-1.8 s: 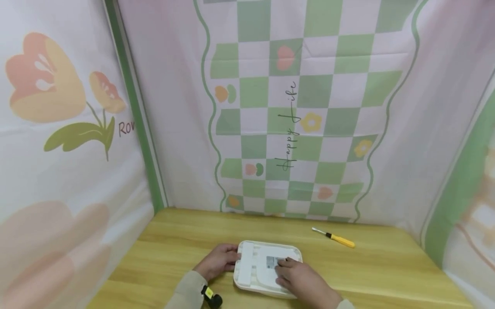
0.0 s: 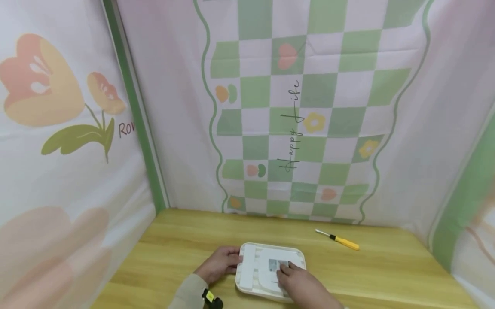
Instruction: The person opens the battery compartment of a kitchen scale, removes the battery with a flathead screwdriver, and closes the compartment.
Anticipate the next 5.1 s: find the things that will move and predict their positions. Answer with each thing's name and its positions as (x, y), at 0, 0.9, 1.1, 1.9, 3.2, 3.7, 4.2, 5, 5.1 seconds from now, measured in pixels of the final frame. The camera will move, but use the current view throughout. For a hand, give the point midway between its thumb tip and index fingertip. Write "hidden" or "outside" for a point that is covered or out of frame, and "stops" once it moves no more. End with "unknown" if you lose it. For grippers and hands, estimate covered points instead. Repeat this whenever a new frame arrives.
small white battery cover: (278, 281) (279, 279) (279, 279) (278, 277) (281, 272) (282, 269) (287, 268) (293, 267) (293, 267)
right hand: (288, 280) (288, 280) (288, 279) (288, 281) (292, 273) (294, 271) (296, 267) (300, 262) (301, 263)

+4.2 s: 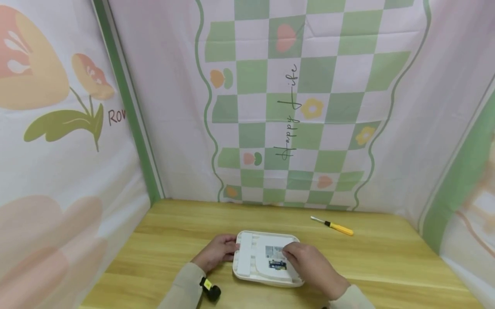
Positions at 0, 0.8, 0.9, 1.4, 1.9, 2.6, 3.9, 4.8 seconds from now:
small white battery cover: (284, 256) (290, 255) (290, 255) (291, 254) (293, 253) (295, 252) (301, 249) (305, 247)
right hand: (293, 255) (297, 250) (298, 250) (300, 249) (302, 248) (305, 246) (311, 243) (317, 241)

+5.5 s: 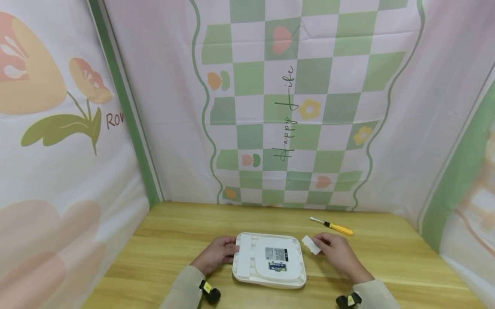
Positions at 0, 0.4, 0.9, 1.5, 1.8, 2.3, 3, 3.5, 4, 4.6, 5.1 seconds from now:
small white battery cover: (311, 245) (315, 245) (319, 245) (322, 246) (324, 246) (325, 247) (328, 252) stops
right hand: (322, 240) (325, 240) (330, 239) (333, 240) (335, 240) (337, 242) (342, 247) (342, 248) (343, 248) (346, 239) (347, 224)

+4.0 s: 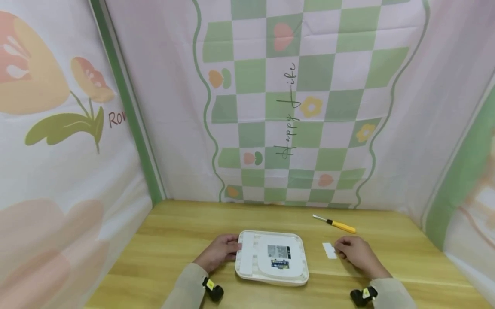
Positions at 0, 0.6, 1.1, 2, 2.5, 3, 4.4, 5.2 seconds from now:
right hand: (346, 245) (349, 237) (349, 222) (350, 225) (351, 226) (351, 228) (352, 218) (353, 214)

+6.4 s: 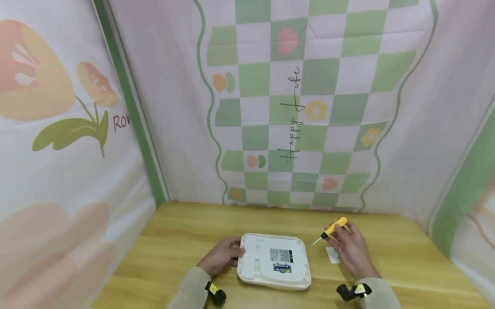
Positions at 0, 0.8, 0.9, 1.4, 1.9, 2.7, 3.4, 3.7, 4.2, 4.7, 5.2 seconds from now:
yellow-handled flathead screwdriver: (329, 232) (316, 241) (314, 242) (310, 248) (312, 251) (311, 252) (313, 254) stops
right hand: (347, 223) (331, 229) (330, 232) (324, 239) (328, 245) (327, 245) (328, 248) stops

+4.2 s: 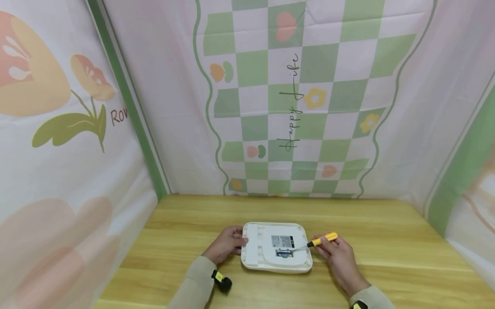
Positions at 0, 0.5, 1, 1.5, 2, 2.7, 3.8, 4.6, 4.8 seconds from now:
yellow-handled flathead screwdriver: (316, 242) (316, 242) (316, 241) (318, 242) (318, 242) (318, 240) (314, 242) (305, 243) (302, 242)
right hand: (331, 237) (331, 237) (331, 236) (332, 236) (333, 236) (333, 234) (329, 236) (315, 238) (311, 238)

